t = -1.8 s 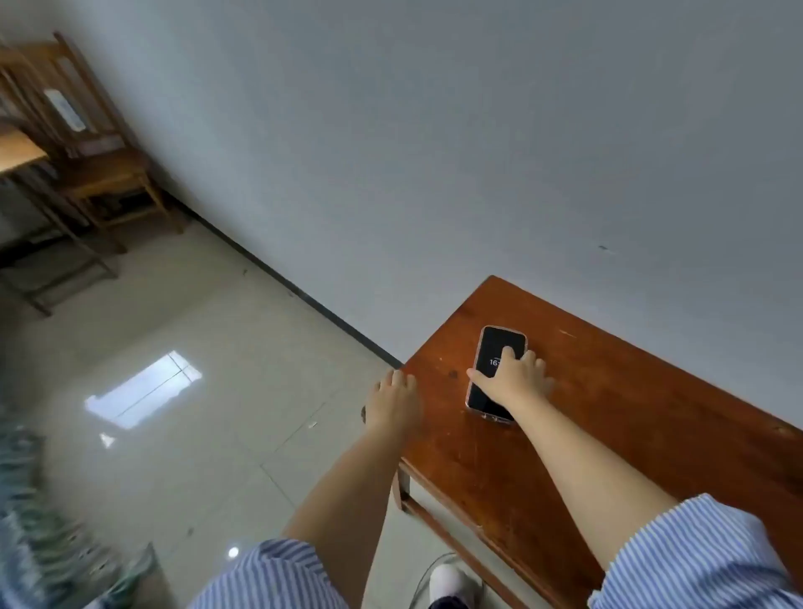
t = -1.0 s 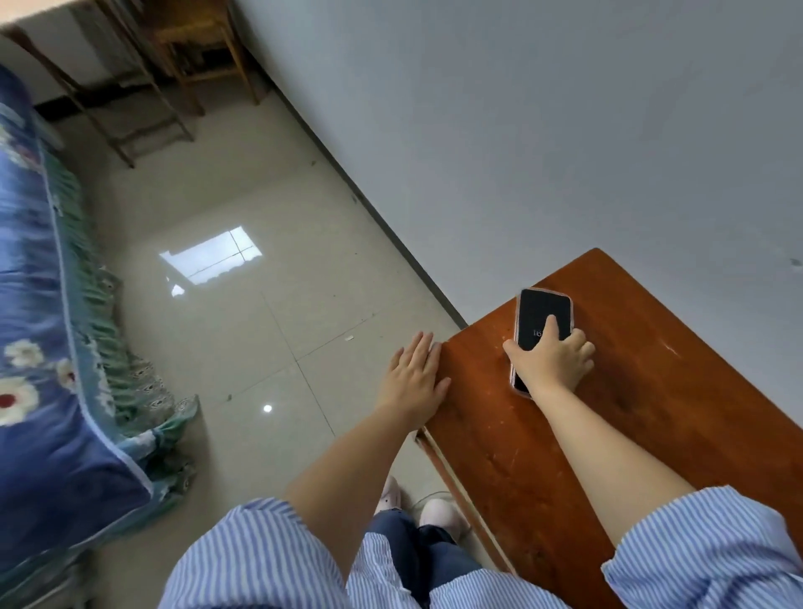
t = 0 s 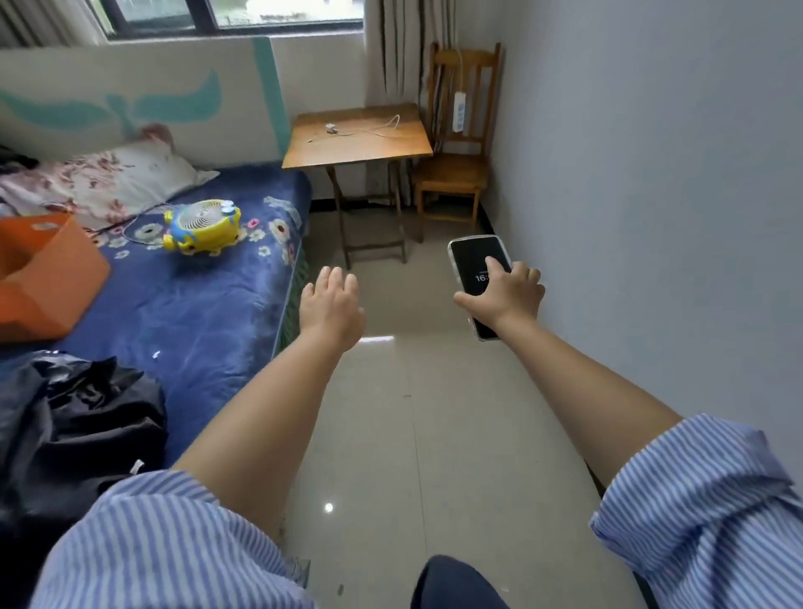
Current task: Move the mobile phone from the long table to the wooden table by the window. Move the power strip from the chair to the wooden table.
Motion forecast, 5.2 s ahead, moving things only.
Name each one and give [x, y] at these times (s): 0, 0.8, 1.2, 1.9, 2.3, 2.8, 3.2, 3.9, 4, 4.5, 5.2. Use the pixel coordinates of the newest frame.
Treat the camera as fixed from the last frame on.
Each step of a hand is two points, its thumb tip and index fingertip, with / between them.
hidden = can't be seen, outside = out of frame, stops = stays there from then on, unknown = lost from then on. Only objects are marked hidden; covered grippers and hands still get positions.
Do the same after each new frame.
black smartphone in clear case: [484, 286] [383, 115] [350, 97] [313, 119] [306, 147] stops
left hand: [355, 301]/[345, 266] [320, 123]/[311, 116] [298, 107]/[292, 104] [285, 131]/[282, 133] [295, 157]/[287, 156] [293, 151]/[287, 150] [328, 103]/[326, 100] [422, 59]/[421, 51] [429, 57]/[427, 49] [447, 54]/[445, 52] [459, 63]/[459, 63]
right hand: [458, 291]/[488, 260] [369, 114]/[382, 98] [337, 97]/[348, 86] [306, 120]/[313, 117] [300, 148]/[304, 142] [310, 140]/[312, 138] [357, 92]/[359, 91] [457, 50]/[459, 48] [463, 48]/[465, 45] [470, 44]/[472, 43] [472, 58]/[469, 54]

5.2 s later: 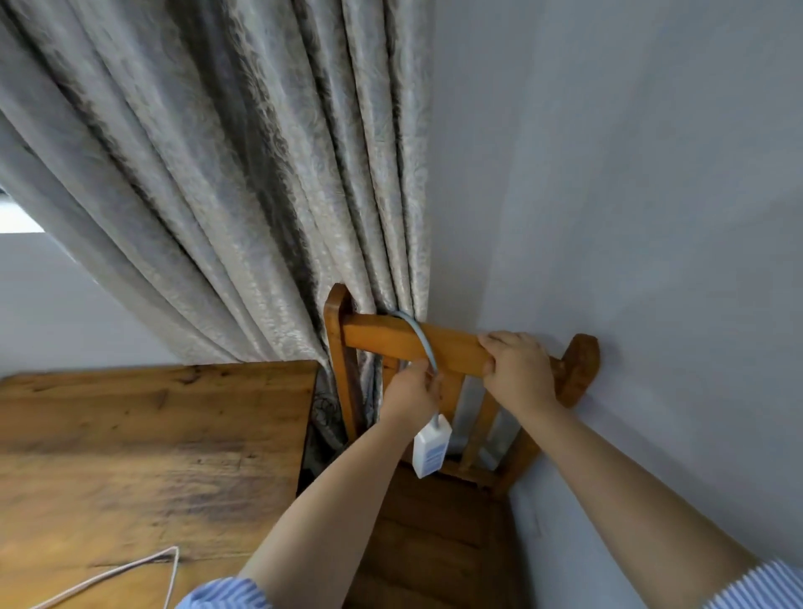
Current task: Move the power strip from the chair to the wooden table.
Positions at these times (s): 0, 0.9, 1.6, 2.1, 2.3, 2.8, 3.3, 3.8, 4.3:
white power strip: [430, 446] [272, 424] [246, 504] outside outside outside [45, 570] [135, 454] [167, 463]
left hand: [441, 372]/[436, 380] [314, 281]/[308, 307] [258, 350]/[261, 373] [63, 541]/[79, 560] outside/[23, 591] outside [89, 480]/[93, 480] [191, 417]/[204, 402] [215, 455]/[227, 436]
right hand: [490, 360]/[481, 333] [459, 347]/[450, 348] [413, 378]/[406, 365] [205, 516]/[203, 471] [156, 530]/[160, 553] [179, 482]/[151, 524] [227, 454]/[219, 478] [282, 424]/[283, 417] [310, 443]/[309, 429]

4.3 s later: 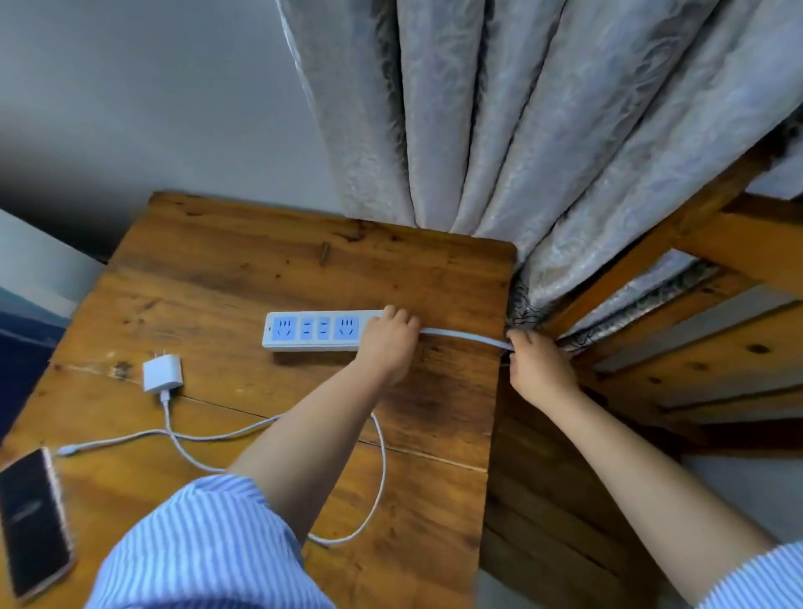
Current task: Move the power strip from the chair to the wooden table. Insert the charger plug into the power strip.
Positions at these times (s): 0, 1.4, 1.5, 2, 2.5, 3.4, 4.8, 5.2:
white power strip: [336, 330] [314, 337] stops
white charger plug: [162, 373] [162, 373] [162, 373] [164, 378] [248, 392] [327, 325] hidden hidden
white charging cable: [270, 439] [270, 439] [270, 439] [270, 439] [354, 461] [383, 453] [359, 440] [356, 443]
left hand: [400, 340]/[410, 320] [159, 443]/[152, 417] [155, 445]/[144, 416] [146, 454]/[130, 426] [159, 445]/[141, 421] [250, 403]/[222, 381] [247, 398]/[216, 377] [233, 402]/[220, 380]
right hand: [514, 353]/[509, 333] [270, 439]/[279, 435] [228, 409]/[236, 407] [146, 384]/[151, 362] [248, 409]/[237, 368] [330, 331]/[316, 306] [301, 340]/[297, 320] [308, 334]/[301, 333]

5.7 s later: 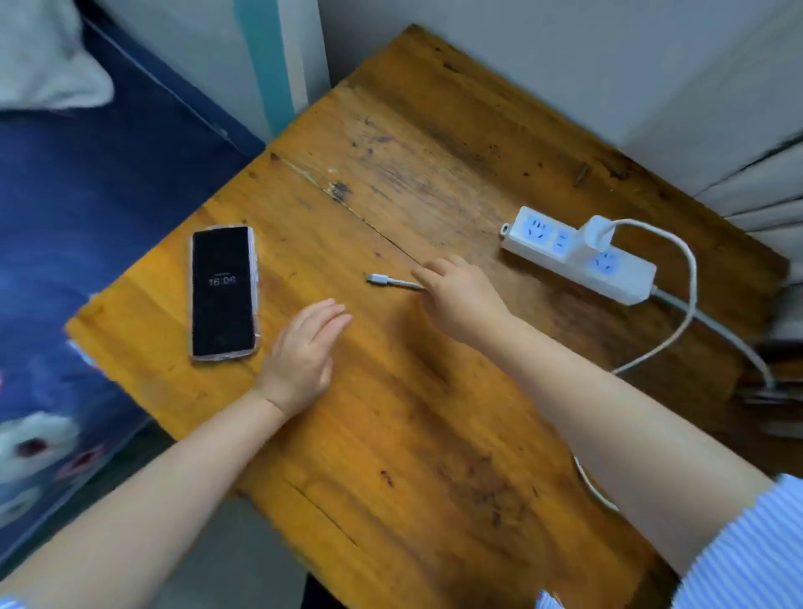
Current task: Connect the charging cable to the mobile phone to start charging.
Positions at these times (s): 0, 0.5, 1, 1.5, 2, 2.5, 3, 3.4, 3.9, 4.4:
black smartphone in clear case: [223, 293] [224, 292] [234, 299] [288, 325] [303, 350] [297, 356] [291, 295] [272, 267] stops
white charging cable: [621, 370] [583, 387] [566, 402] [563, 404] [580, 406] [577, 403] [581, 400] [578, 387] stops
left hand: [316, 350]/[336, 326] [199, 332]/[269, 303] [222, 342]/[287, 289] [279, 379]/[309, 293] [283, 405]/[318, 317] [273, 416]/[312, 331] [309, 333]/[346, 259] [287, 308]/[331, 242] [279, 307]/[327, 244] [391, 321]/[399, 283]
right hand: [427, 290]/[411, 267] [388, 329]/[378, 319] [369, 355]/[361, 344] [365, 361]/[358, 349] [369, 362]/[362, 363] [372, 379]/[363, 382] [408, 342]/[402, 336] [411, 343]/[401, 336] [407, 351]/[402, 337] [477, 359]/[467, 345]

